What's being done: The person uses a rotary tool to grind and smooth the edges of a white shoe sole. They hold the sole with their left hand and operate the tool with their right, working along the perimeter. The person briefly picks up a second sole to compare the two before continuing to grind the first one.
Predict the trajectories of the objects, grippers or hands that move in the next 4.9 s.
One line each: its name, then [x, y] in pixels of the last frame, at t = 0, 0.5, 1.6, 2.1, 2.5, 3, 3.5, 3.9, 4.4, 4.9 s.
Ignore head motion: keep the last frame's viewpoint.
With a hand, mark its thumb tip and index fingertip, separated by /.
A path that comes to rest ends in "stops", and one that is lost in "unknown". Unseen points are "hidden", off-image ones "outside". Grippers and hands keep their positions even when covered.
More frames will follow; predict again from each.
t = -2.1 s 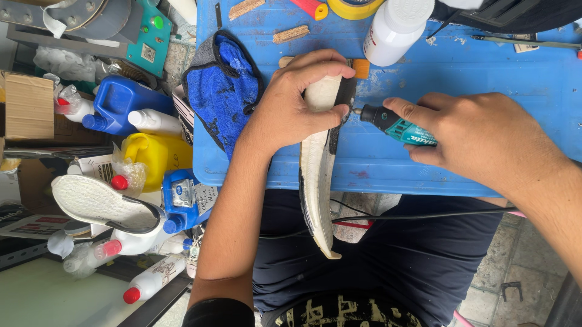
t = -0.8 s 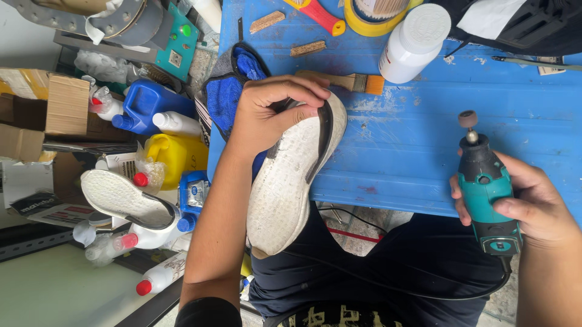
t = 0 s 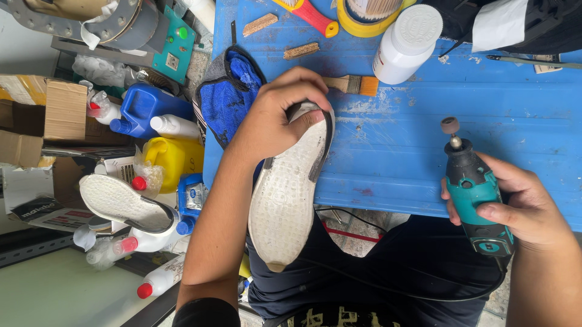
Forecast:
white shoe sole with black heel rim: [289, 179] [291, 180] [301, 158] stops
teal and black corded rotary tool: [474, 193] [471, 190] [396, 127] [392, 137] [396, 136] [396, 139] [397, 138] [393, 144] [393, 132] [392, 143]
left hand: [323, 118]/[323, 106] [290, 134]/[309, 89] [326, 71]/[330, 72] [327, 71]/[330, 72] [328, 74]/[331, 75] stops
right hand: [481, 213]/[458, 156] [475, 207]/[455, 156] [391, 148]/[373, 101] [381, 162]/[359, 116] [388, 160]/[370, 112] [387, 165]/[367, 118] [378, 161]/[361, 110] [377, 168]/[358, 118] [377, 154]/[359, 106] [376, 168]/[355, 120]

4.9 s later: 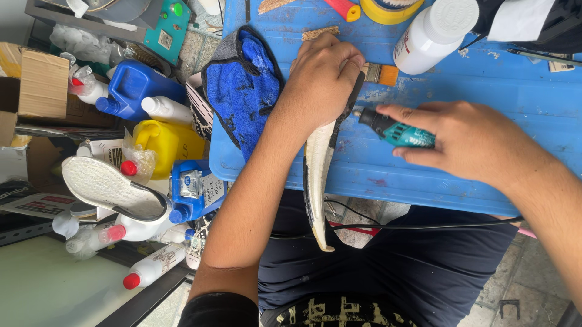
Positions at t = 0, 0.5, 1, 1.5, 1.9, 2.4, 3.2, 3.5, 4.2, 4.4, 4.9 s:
teal and black corded rotary tool: [414, 135] [409, 141] [409, 147] [409, 154] [408, 153] [408, 154] [417, 134] [406, 151] [409, 157] [418, 140] [406, 172]
left hand: [356, 61]/[358, 62] [353, 62]/[356, 64] [354, 62]/[357, 63] [361, 66]/[357, 67] [367, 70]/[355, 67] [368, 78]/[353, 65] [369, 73]/[355, 64] [370, 74]/[355, 64] [365, 72]/[351, 66] [364, 61]/[353, 65] [362, 71]/[348, 66]
right hand: [395, 161]/[376, 110] [387, 167]/[365, 114] [391, 172]/[369, 120] [387, 177]/[366, 125] [387, 176]/[366, 125] [384, 177]/[367, 125] [405, 155]/[393, 107] [386, 170]/[370, 121] [389, 178]/[370, 125] [404, 160]/[390, 111] [394, 196]/[368, 143]

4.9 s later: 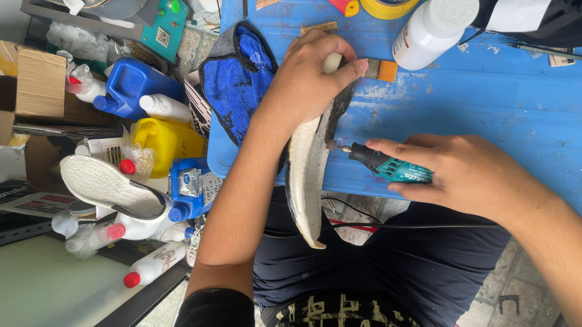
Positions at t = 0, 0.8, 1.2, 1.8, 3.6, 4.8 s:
white shoe sole with black heel rim: [310, 147] [306, 138] [282, 164] [324, 133] stops
white shoe sole with black heel rim: [114, 187] [114, 187] [114, 187] [114, 187] [323, 149] [519, 105]
teal and black corded rotary tool: [406, 171] [489, 171] [471, 125] outside [535, 160] [535, 160]
left hand: [363, 69]/[349, 63] [316, 52]/[323, 35] [292, 127]/[281, 101] [537, 251]/[533, 225] [283, 187]/[291, 137] [449, 188]/[442, 128]
right hand: [394, 195]/[368, 141] [497, 181]/[471, 132] [488, 119]/[461, 84] outside/[580, 142] [564, 188]/outside [443, 160]/[432, 110]

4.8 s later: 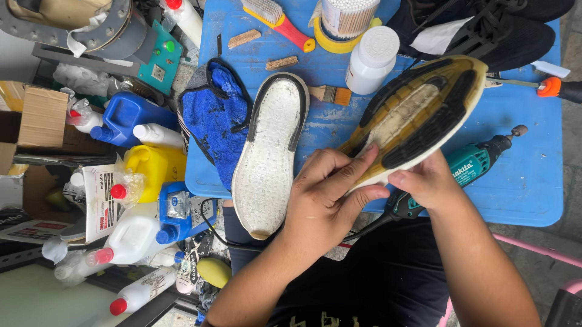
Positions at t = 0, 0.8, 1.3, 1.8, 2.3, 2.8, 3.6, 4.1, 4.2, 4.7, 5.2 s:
white shoe sole with black heel rim: [270, 154] [270, 154] [270, 154] [270, 154] [270, 154] [255, 154] [141, 179] [112, 211] [94, 215] [96, 257] [109, 226]
white shoe sole with black heel rim: [400, 125] [392, 126] [404, 120] [407, 127] [421, 142] [439, 166] [402, 173] [379, 158] [342, 136] [270, 133] [334, 128]
left hand: [387, 196]/[374, 145] [357, 182]/[356, 159] [348, 185]/[351, 162] [379, 211]/[339, 134] [338, 201]/[283, 143] [305, 208]/[251, 153] [155, 241]/[179, 190] [131, 243]/[126, 215] [133, 241]/[103, 232] [125, 247]/[77, 260] [216, 184]/[212, 175]
right hand: [395, 173]/[387, 129] [386, 171]/[390, 123] [401, 156]/[405, 112] [444, 130]/[420, 93] [492, 148]/[440, 113] [448, 130]/[418, 149] [411, 130]/[399, 160] [393, 115]/[384, 128] [403, 118]/[378, 110] [376, 135]/[323, 112] [412, 141]/[350, 113]

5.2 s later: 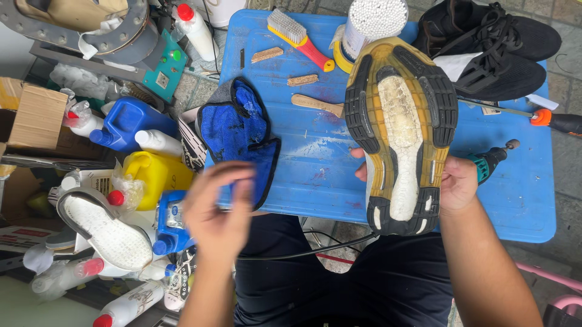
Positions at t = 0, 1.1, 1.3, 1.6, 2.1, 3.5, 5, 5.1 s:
white shoe sole with black heel rim: [402, 136] [407, 136] [406, 136] [407, 138] [409, 139] [415, 131] stops
left hand: [247, 182]/[246, 174] [398, 197]/[375, 148] [385, 189]/[368, 149] [376, 188]/[363, 152] [376, 187]/[363, 155] [350, 177]/[352, 162] [394, 211]/[377, 158] [393, 211]/[379, 163]
right hand: [446, 156]/[380, 125] [442, 170]/[413, 138] [422, 187]/[410, 145] [416, 188]/[408, 159] [425, 184]/[414, 157] [458, 143]/[432, 121] [462, 138]/[433, 116] [463, 138]/[433, 116]

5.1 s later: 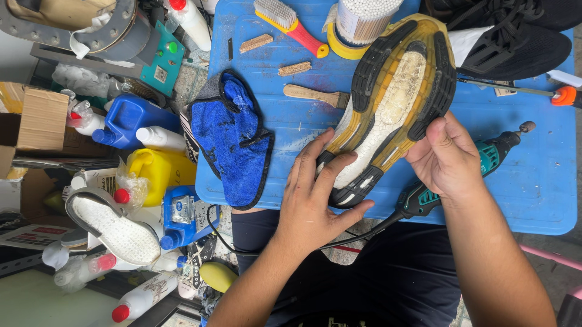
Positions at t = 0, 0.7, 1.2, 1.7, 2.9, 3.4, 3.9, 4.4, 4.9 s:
white shoe sole with black heel rim: [391, 114] [382, 118] [314, 122] [288, 138] [276, 137] [282, 133] [271, 108] [281, 105] [304, 97]
teal and black corded rotary tool: [478, 162] [478, 162] [478, 162] [461, 176] [443, 180] [478, 173] [429, 167] [413, 165] [384, 141]
left hand: [372, 204]/[352, 156] [359, 200]/[347, 167] [269, 180]/[291, 141] [277, 170]/[271, 143] [398, 248]/[376, 208] [274, 132]/[241, 112] [251, 106]/[260, 82] [249, 93]/[285, 85] [296, 91]/[314, 67]
right hand: [442, 122]/[412, 99] [415, 138]/[399, 105] [439, 148]/[448, 151] [434, 173]/[480, 158] [487, 177]/[436, 148] [459, 187]/[455, 141] [413, 188]/[421, 131] [408, 184]/[408, 135] [395, 155]/[368, 110]

